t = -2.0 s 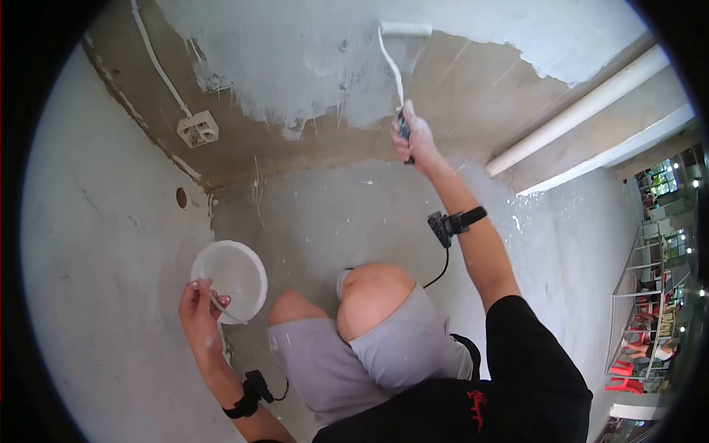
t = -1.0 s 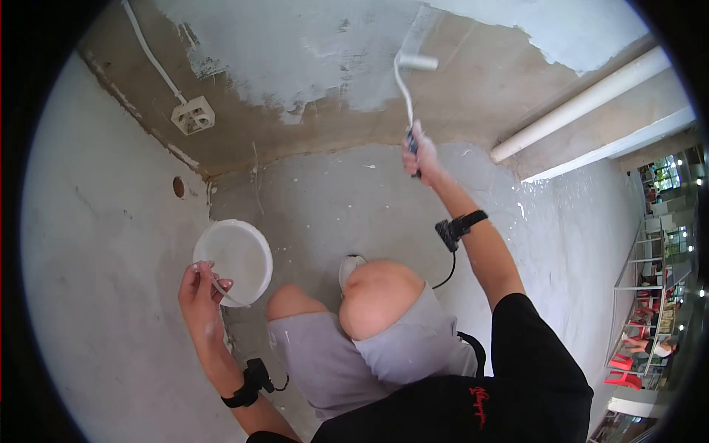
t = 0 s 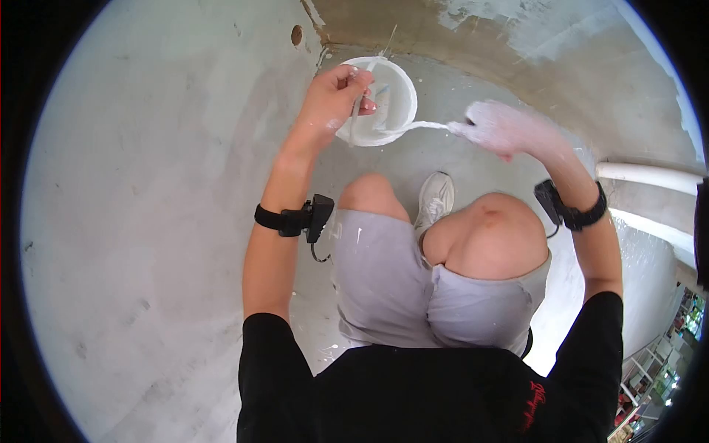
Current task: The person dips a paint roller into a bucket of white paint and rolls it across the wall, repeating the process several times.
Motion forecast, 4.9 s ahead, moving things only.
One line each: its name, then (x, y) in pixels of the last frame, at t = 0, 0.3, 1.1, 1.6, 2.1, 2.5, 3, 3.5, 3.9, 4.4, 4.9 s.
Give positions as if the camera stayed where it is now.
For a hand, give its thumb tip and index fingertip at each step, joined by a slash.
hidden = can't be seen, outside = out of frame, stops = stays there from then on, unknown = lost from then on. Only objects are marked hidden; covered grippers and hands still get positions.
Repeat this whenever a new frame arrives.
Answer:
small paint roller: (419, 124) (406, 122) (423, 114) (415, 133) (408, 126) (420, 120) (420, 131) (443, 109) (503, 92) (584, 91) (572, 90)
white paint bucket: (377, 102) (383, 112) (389, 119) (378, 137) (381, 139) (395, 129) (395, 129) (368, 108) (353, 99) (357, 100) (365, 88)
left hand: (366, 74)/(371, 82) (381, 82)/(385, 87) (392, 84)/(397, 88) (394, 96)/(397, 103) (392, 93)/(395, 99) (391, 94)/(394, 102) (396, 92)/(395, 96) (368, 73)/(370, 80) (342, 68)/(345, 71) (344, 65)/(347, 75) (346, 64)/(349, 73)
right hand: (456, 129)/(483, 140) (441, 127)/(438, 118) (442, 119)/(460, 131) (418, 133)/(435, 147) (422, 133)/(430, 127) (442, 120)/(453, 121) (456, 123)/(466, 125) (484, 141)/(498, 144) (526, 133)/(525, 137) (582, 119)/(578, 123) (567, 115)/(564, 121)

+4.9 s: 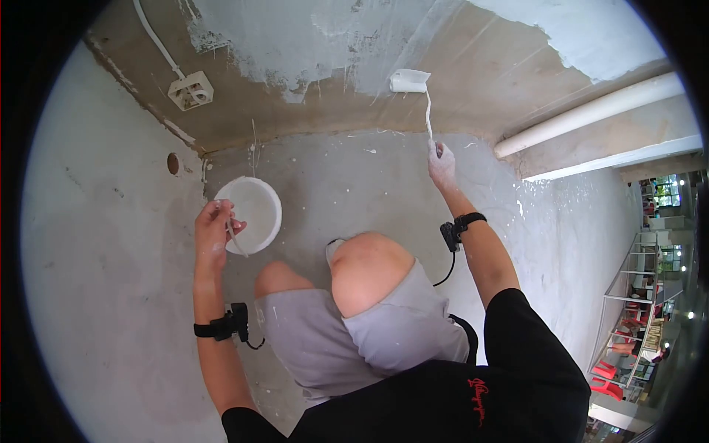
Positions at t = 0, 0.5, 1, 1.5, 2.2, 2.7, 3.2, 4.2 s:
small paint roller: (429, 116) (445, 94) (471, 38) (424, 94) (422, 76) (419, 72) (432, 57) (431, 103)
white paint bucket: (246, 215) (242, 215) (241, 220) (236, 221) (241, 224) (236, 212) stops
left hand: (226, 202)/(231, 207) (224, 201)/(229, 206) (221, 205)/(226, 209) (221, 211)/(225, 216) (224, 216)/(228, 222) (216, 205)/(222, 209) (216, 203)/(221, 207) (214, 209)/(218, 211)
right hand: (430, 142)/(432, 147) (446, 123)/(445, 131) (469, 71)/(458, 85) (422, 121)/(417, 138) (420, 107)/(416, 125) (415, 100)/(408, 118) (428, 88)/(419, 106) (427, 130)/(422, 147)

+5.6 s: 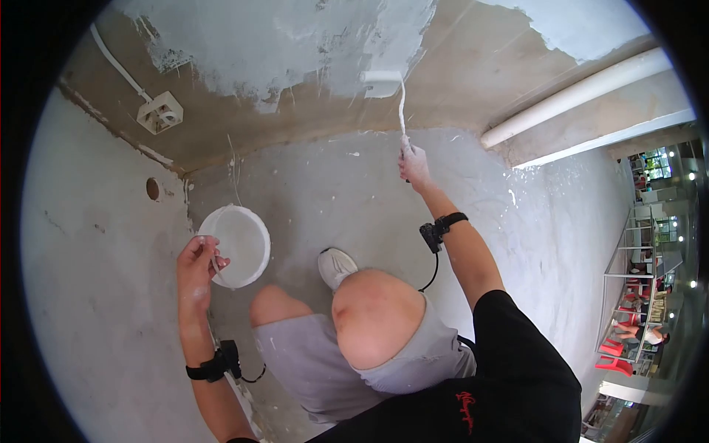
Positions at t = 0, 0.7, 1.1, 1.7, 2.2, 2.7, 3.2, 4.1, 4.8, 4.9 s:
small paint roller: (401, 113) (396, 135) (408, 122) (454, 59) (434, 20) (400, 83) (395, 64) (383, 73) (411, 90) (402, 105)
white paint bucket: (234, 246) (233, 249) (230, 246) (230, 250) (227, 246) (219, 252) (219, 252) (220, 253) (224, 249) (227, 249)
right hand: (403, 137)/(402, 156) (398, 152)/(399, 170) (411, 143)/(412, 161) (456, 89)/(449, 113) (431, 54)/(422, 80) (400, 115)/(400, 138) (391, 98)/(388, 120) (382, 106)/(382, 125) (412, 113)/(408, 135) (404, 129)/(400, 149)

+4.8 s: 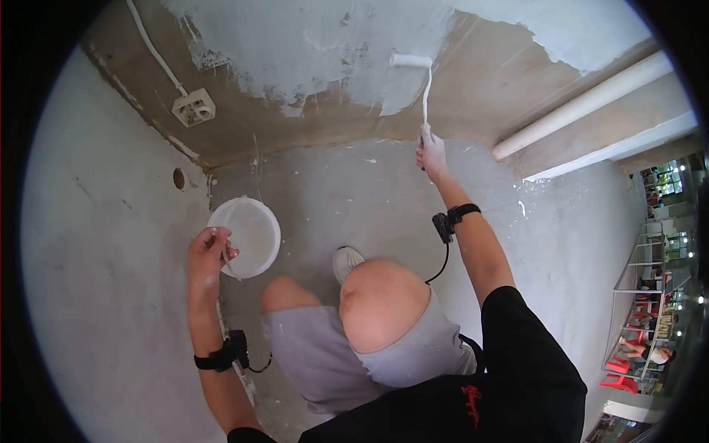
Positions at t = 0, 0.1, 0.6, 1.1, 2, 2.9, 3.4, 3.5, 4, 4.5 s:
small paint roller: (425, 100) (417, 114) (417, 121) (492, 34) (457, 84) (420, 130) (472, 68) (458, 88) (417, 141) (483, 47)
right hand: (426, 122)/(422, 142) (418, 137)/(415, 156) (420, 145)/(419, 163) (494, 66)/(486, 88) (463, 112)/(461, 137) (426, 152)/(427, 169) (478, 101)/(474, 124) (461, 117)/(459, 139) (424, 159)/(426, 176) (494, 81)/(486, 106)

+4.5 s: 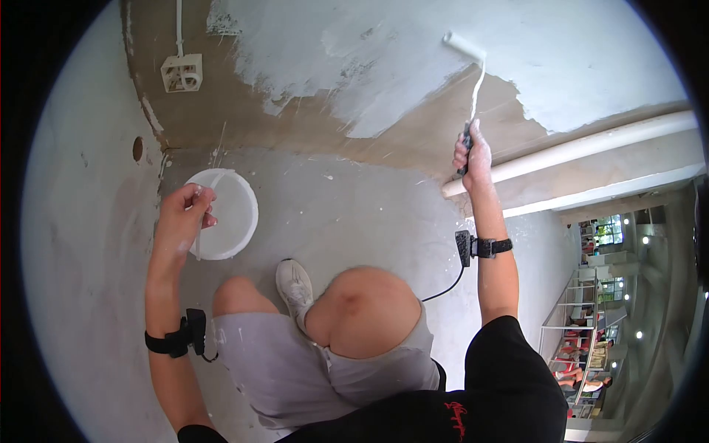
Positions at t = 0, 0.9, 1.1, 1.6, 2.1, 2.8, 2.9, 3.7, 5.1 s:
small paint roller: (475, 93) (393, 163) (438, 182) (572, 320) (582, 332) (591, 301) (599, 315) (587, 339) (431, 211)
white paint bucket: (219, 214) (220, 209) (224, 212) (224, 233) (241, 248) (206, 279) (207, 285) (284, 249) (325, 212)
left hand: (209, 190)/(212, 200) (210, 197)/(211, 207) (210, 195)/(213, 204) (216, 193)/(219, 199) (228, 203)/(229, 210) (193, 240)/(195, 247) (192, 245)/(195, 252) (218, 257)/(224, 258) (331, 210)/(327, 205)
right hand: (475, 121)/(463, 141) (395, 182)/(394, 198) (441, 205)/(439, 222) (568, 341)/(559, 360) (574, 341)/(558, 359) (590, 332)/(571, 350) (594, 334)/(573, 352) (521, 290)/(502, 317) (444, 244)/(463, 268)

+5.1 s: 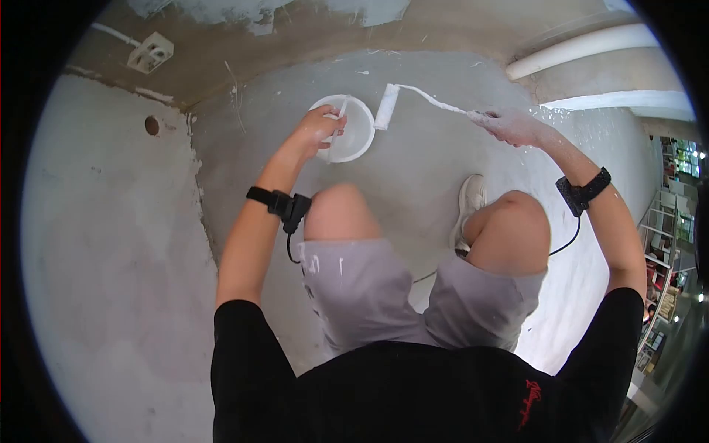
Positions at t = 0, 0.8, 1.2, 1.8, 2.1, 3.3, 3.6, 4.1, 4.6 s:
small paint roller: (433, 101) (387, 118) (397, 97) stops
left hand: (348, 121)/(342, 118) (340, 118)/(337, 118) (344, 113)/(333, 110) (586, 199)/(571, 157) (607, 216)/(585, 180) (583, 203)/(584, 179) (581, 202)/(581, 182) (582, 190)/(577, 171) (389, 103)/(367, 89)
right hand: (469, 115)/(498, 134) (410, 129)/(424, 137) (438, 78)/(432, 88) unknown

